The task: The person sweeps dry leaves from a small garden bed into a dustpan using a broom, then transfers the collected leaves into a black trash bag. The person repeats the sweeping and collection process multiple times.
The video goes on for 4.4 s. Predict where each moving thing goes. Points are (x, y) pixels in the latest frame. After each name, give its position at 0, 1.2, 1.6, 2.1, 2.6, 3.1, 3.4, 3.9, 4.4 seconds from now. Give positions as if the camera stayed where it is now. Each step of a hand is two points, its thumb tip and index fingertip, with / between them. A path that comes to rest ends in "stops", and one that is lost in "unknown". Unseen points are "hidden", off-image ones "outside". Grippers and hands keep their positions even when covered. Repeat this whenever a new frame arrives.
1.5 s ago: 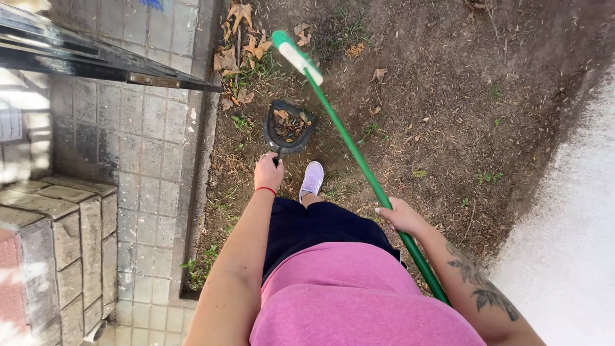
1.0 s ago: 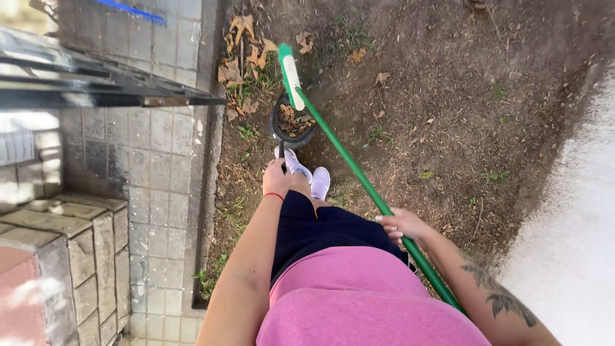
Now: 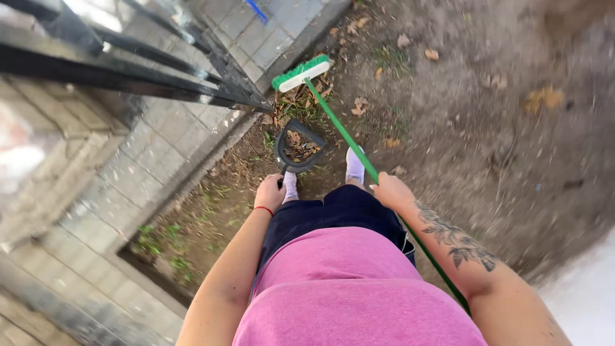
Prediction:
green broom: (348, 137) (349, 120) (348, 128) (380, 153) (332, 162) (341, 137) (351, 131) (388, 146) (348, 125)
black long-handled dustpan: (300, 147) (301, 170) (296, 174) (291, 180) (288, 194) (285, 188) (288, 176) (292, 172) (293, 176)
pile of dry brown leaves: (301, 99) (302, 100) (305, 99) (325, 116) (315, 124) (315, 124) (315, 124) (334, 125) (348, 113)
left hand: (285, 185)/(284, 178) (307, 206)/(303, 203) (304, 212)/(300, 209) (299, 216)/(295, 213) (297, 226)/(293, 223) (295, 221)/(291, 219) (295, 213)/(291, 210) (297, 208)/(294, 204) (298, 213)/(294, 209)
right hand: (372, 186)/(382, 184) (390, 149)/(402, 143) (393, 156)/(406, 152) (437, 182)/(453, 177) (369, 171)/(381, 163) (374, 149)/(388, 143) (393, 152)/(410, 148) (444, 179)/(463, 179) (384, 151)/(395, 147)

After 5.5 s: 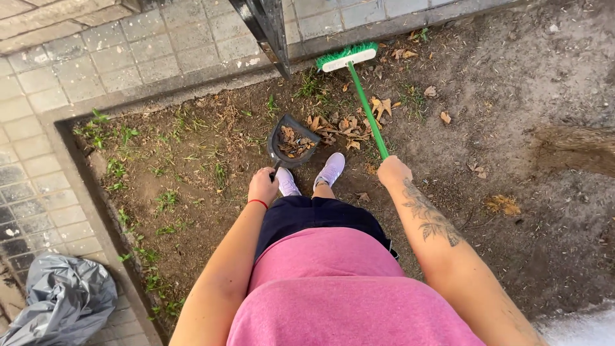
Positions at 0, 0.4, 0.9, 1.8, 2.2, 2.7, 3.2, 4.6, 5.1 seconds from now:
green broom: (373, 123) (387, 146) (407, 124) (438, 123) (436, 126) (419, 141) (405, 130) (387, 170) (353, 153)
black long-handled dustpan: (292, 142) (290, 145) (297, 138) (313, 131) (317, 126) (317, 128) (316, 131) (293, 145) (291, 149)
left hand: (276, 179)/(274, 173) (278, 176)/(276, 170) (280, 173)/(278, 168) (297, 164)/(294, 159) (297, 162)/(295, 157) (300, 161)/(299, 155) (299, 167)/(296, 160) (280, 178)/(278, 172) (271, 185)/(270, 179)
right hand: (381, 166)/(391, 169) (411, 196)/(420, 198) (419, 166)/(424, 175) (435, 165)/(440, 172) (434, 168)/(441, 175) (427, 193)/(435, 200) (418, 171)/(428, 177) (415, 226)/(425, 229) (382, 183)/(393, 186)

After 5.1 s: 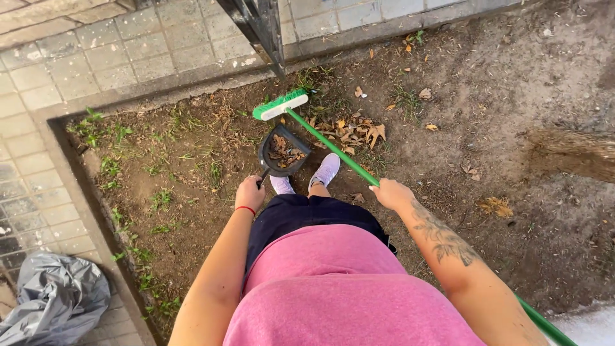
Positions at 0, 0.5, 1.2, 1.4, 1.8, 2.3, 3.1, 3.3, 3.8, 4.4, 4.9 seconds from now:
green broom: (344, 157) (365, 163) (343, 160) (330, 161) (355, 174) (380, 206) (397, 205) (388, 208) stops
black long-handled dustpan: (283, 152) (282, 150) (282, 156) (273, 162) (271, 183) (260, 180) (302, 173) (311, 172) (321, 168) (331, 167) (331, 168)
pile of dry brown leaves: (350, 132) (350, 132) (350, 132) (350, 132) (350, 132) (349, 146) (355, 147) (356, 148) (359, 150) (359, 152) (345, 160)
left hand: (263, 187)/(261, 181) (265, 184)/(264, 178) (263, 197)/(261, 191) (258, 204)/(256, 199) (250, 217)/(249, 211) (241, 216)/(240, 210) (288, 204)/(288, 197) (299, 201)/(299, 193) (305, 201)/(306, 194) (313, 196)/(313, 189) (312, 201)/(310, 194)
right hand: (372, 188)/(383, 191) (393, 211)/(404, 217) (375, 191)/(385, 195) (354, 181)/(366, 181) (368, 186)/(380, 187) (396, 234)/(409, 240) (399, 249)/(404, 253) (391, 255)/(396, 259) (397, 258)/(399, 264) (394, 268)/(396, 274) (404, 274)/(405, 279)

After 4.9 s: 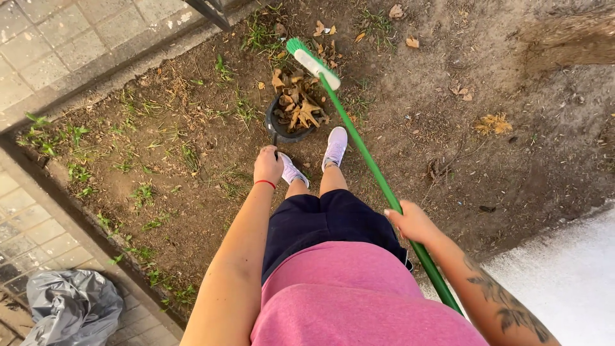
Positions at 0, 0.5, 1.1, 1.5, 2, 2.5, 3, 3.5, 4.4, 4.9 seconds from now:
green broom: (360, 146) (366, 136) (345, 170) (346, 157) (334, 96) (333, 143) (327, 144) (303, 170) (309, 181) (302, 161)
black long-handled dustpan: (291, 115) (290, 120) (285, 122) (285, 125) (265, 135) (254, 140) (246, 143) (237, 144) stops
pile of dry brown leaves: (299, 100) (296, 103) (291, 123) (287, 124) (271, 132) (263, 133) (257, 136) (251, 138) stops
left hand: (278, 157)/(276, 151) (280, 166)/(276, 159) (279, 170)/(274, 163) (271, 182)/(270, 178) (257, 196)/(254, 190) (255, 195)/(252, 191) (240, 197)/(238, 198) (227, 197)/(225, 195) (220, 199)/(221, 197) (226, 200)/(224, 199)
right hand: (389, 212)/(392, 218) (382, 186)/(390, 185) (392, 231)/(399, 229) (398, 221)/(400, 219) (356, 133)/(364, 128) (381, 194)/(387, 187) (364, 203)/(376, 193) (339, 229)/(345, 231) (342, 246)/(347, 248) (334, 218)/(340, 217)

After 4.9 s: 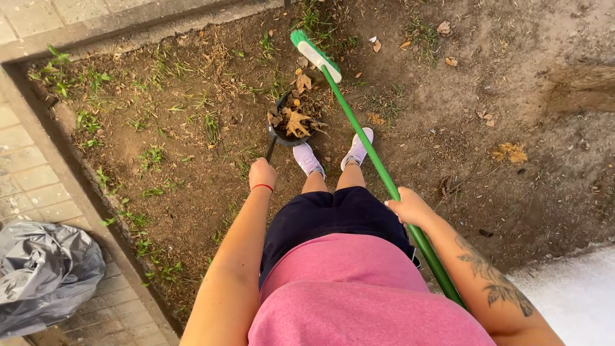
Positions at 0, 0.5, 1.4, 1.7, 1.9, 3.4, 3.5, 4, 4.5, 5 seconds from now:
green broom: (365, 141) (361, 119) (364, 158) (383, 148) (372, 157) (360, 162) (353, 159) (353, 137) (336, 163) (314, 132)
black long-handled dustpan: (292, 119) (289, 122) (292, 118) (296, 111) (298, 108) (286, 119) (286, 119) (283, 124) (278, 128) (270, 134)
pile of dry brown leaves: (294, 118) (292, 122) (290, 125) (295, 117) (296, 114) (285, 126) (284, 125) (283, 126) (277, 129) (270, 134)
left hand: (268, 170)/(266, 170) (273, 174)/(268, 175) (268, 175)/(264, 177) (270, 171)/(267, 171) (269, 166)/(268, 166) (252, 175)/(250, 177) (254, 175)/(251, 177) (253, 179)/(250, 181) (252, 180)/(250, 182) (251, 191)/(249, 192)
right hand: (389, 203)/(393, 203) (379, 165)/(388, 157) (407, 227)/(411, 227) (411, 215)/(415, 217) (401, 223)/(405, 224) (393, 228)/(397, 230) (386, 227)/(391, 229) (383, 200)/(387, 199) (380, 222)/(384, 223) (343, 176)/(348, 173)

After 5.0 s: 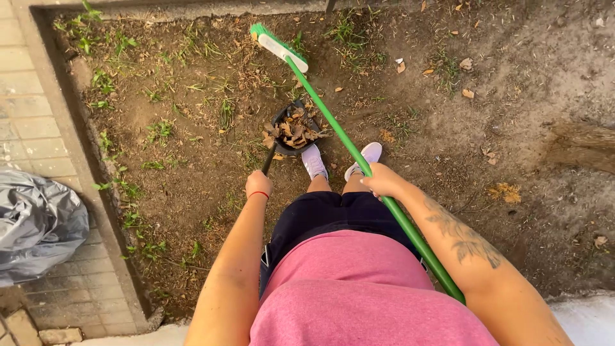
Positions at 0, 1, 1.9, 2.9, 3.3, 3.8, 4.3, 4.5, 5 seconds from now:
green broom: (342, 135) (372, 141) (344, 143) (358, 171) (343, 169) (343, 161) (357, 161) (376, 149) (414, 144)
black long-handled dustpan: (295, 129) (290, 128) (286, 129) (287, 128) (286, 128) (286, 128) (288, 128) (291, 128) (318, 124)
pile of dry brown leaves: (295, 129) (290, 129) (285, 130) (285, 130) (285, 128) (286, 129) (288, 129) (291, 128) (317, 125)
left hand: (265, 181)/(263, 182) (257, 175)/(256, 176) (258, 174)/(257, 176) (257, 173)/(256, 176) (256, 174)/(255, 176) (258, 175)/(257, 176) (253, 177)/(252, 178) (256, 178)/(251, 179) (278, 172)/(275, 172)
right hand: (362, 182)/(366, 180) (397, 205)/(400, 206) (365, 193)/(369, 189) (390, 239)/(398, 238) (381, 236)/(387, 237) (372, 221)/(375, 221) (387, 232)/(391, 233) (397, 222)/(401, 223) (422, 208)/(433, 201)

